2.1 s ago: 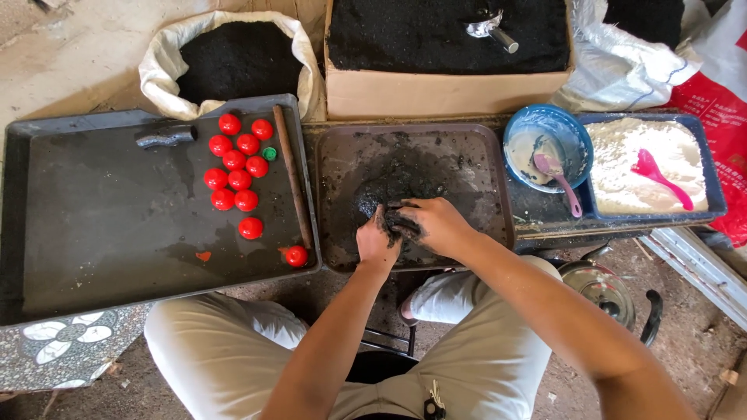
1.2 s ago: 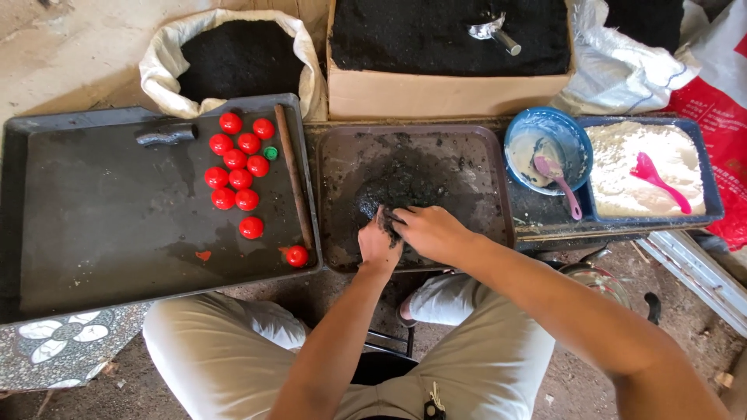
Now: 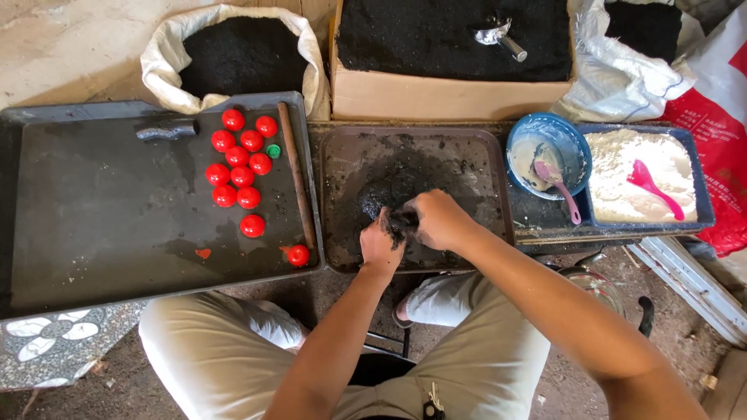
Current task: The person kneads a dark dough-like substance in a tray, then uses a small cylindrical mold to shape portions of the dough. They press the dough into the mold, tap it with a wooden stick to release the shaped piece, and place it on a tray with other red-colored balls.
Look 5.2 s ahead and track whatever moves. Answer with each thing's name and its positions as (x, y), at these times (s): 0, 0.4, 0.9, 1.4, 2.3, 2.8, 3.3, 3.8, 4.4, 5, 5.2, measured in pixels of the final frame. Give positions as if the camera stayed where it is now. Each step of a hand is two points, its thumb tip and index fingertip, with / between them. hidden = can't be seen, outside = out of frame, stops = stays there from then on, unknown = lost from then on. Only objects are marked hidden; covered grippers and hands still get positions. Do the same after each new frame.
right hand: (415, 230)/(417, 228) (412, 221)/(410, 224) (422, 227)/(417, 224) (414, 232)/(412, 234) (405, 230)/(407, 233) (418, 227)/(409, 229) (405, 222)/(404, 220) (399, 236)/(402, 221) (403, 235)/(401, 226) (406, 236)/(409, 219) (410, 234)/(406, 222)

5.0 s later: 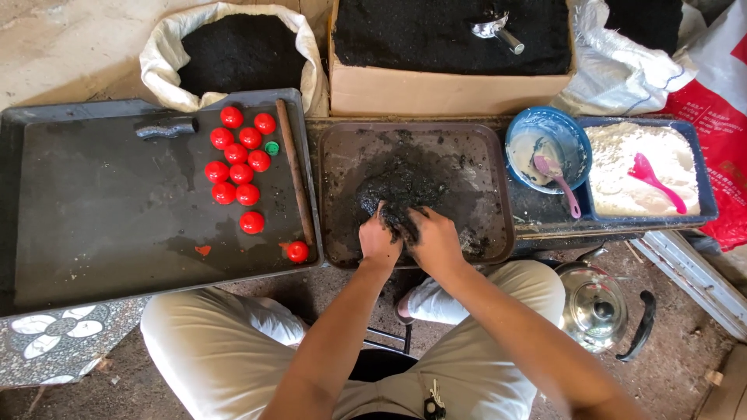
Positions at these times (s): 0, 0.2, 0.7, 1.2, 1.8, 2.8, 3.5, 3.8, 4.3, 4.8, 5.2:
left hand: (394, 225)/(380, 198) (396, 220)/(383, 202) (397, 217)/(386, 203) (393, 220)/(387, 205) (393, 217)/(391, 230) (397, 222)/(392, 234) (400, 216)/(393, 221) (399, 220)/(391, 213) stops
right hand: (404, 231)/(408, 214) (409, 228)/(404, 217) (417, 225)/(412, 224) (409, 205)/(406, 201) (409, 220)/(406, 216) (398, 226)/(390, 218) (402, 220)/(392, 211) (404, 213)/(408, 209) (402, 209)/(405, 204) (415, 221)/(419, 215) (401, 235)/(394, 218)

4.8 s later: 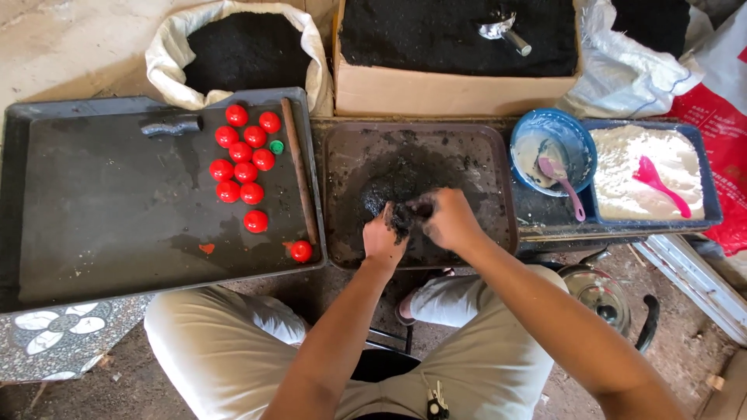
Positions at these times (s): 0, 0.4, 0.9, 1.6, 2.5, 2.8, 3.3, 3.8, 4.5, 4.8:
left hand: (403, 224)/(393, 204) (402, 221)/(395, 210) (402, 221)/(393, 212) (400, 221)/(396, 219) (401, 217)/(398, 226) (401, 223)/(398, 222) (402, 222)/(396, 223) (402, 219)/(395, 233) (401, 221)/(397, 221) (399, 222)/(395, 222)
right hand: (419, 222)/(423, 216) (405, 237)/(398, 219) (403, 227)/(401, 215) (407, 221)/(411, 215) (415, 222)/(431, 231) (407, 220)/(409, 211) (408, 207)/(412, 213) (395, 213)/(397, 213) (406, 210)/(407, 205) (410, 215)/(417, 220)

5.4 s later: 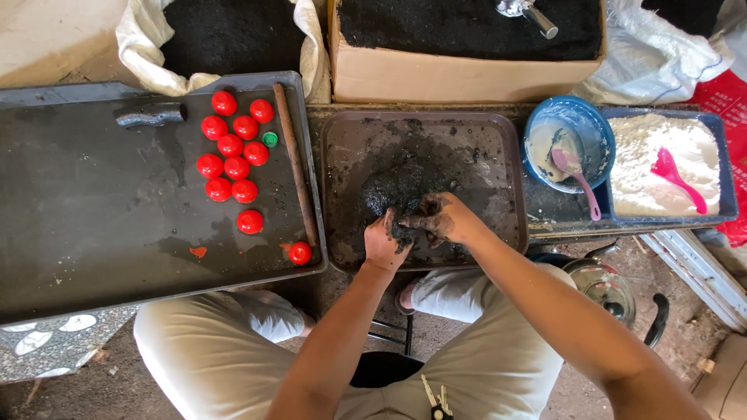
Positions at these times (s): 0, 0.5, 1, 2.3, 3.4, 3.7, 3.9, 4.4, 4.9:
left hand: (406, 227)/(400, 227) (410, 224)/(400, 222) (409, 231)/(392, 200) (414, 225)/(400, 211) (409, 225)/(397, 220) (413, 228)/(398, 213) (407, 224)/(400, 218) (407, 222)/(399, 227) (405, 220)/(393, 237)
right hand: (417, 207)/(422, 219) (411, 220)/(415, 218) (413, 238)/(414, 218) (418, 221)/(424, 225) (408, 222)/(422, 224) (420, 211)/(422, 222) (416, 218)/(425, 224) (414, 242)/(393, 225) (406, 232)/(405, 232)

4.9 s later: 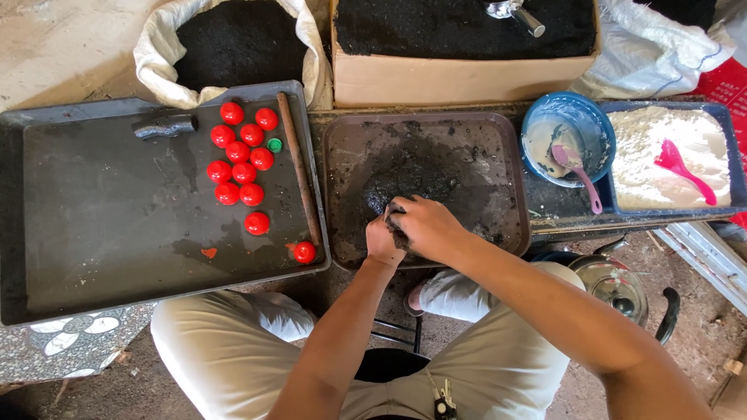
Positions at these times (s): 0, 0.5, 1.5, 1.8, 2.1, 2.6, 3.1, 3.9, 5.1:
left hand: (405, 218)/(394, 235) (406, 217)/(400, 228) (409, 220)/(402, 218) stops
right hand: (403, 227)/(402, 228) (395, 209)/(401, 202) (405, 231)/(398, 210) (408, 229)/(400, 212) (404, 226)/(398, 213) (407, 216)/(403, 219) (409, 226)/(403, 212) (408, 213)/(418, 210) (406, 225)/(397, 207)

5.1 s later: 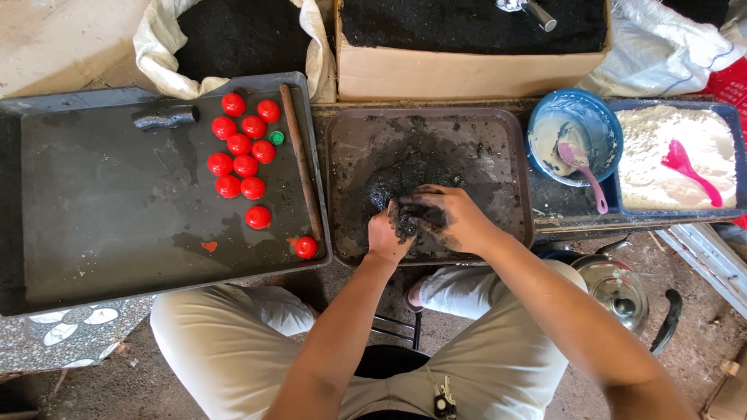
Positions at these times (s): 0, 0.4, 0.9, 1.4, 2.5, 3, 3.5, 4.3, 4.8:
right hand: (411, 222)/(401, 203) (441, 238)/(413, 214) (421, 218)/(416, 214) (412, 217)/(419, 209) (433, 209)/(429, 207) (422, 220)/(423, 219) (419, 211)/(425, 209) (418, 210)/(431, 213) (413, 215)/(413, 208)

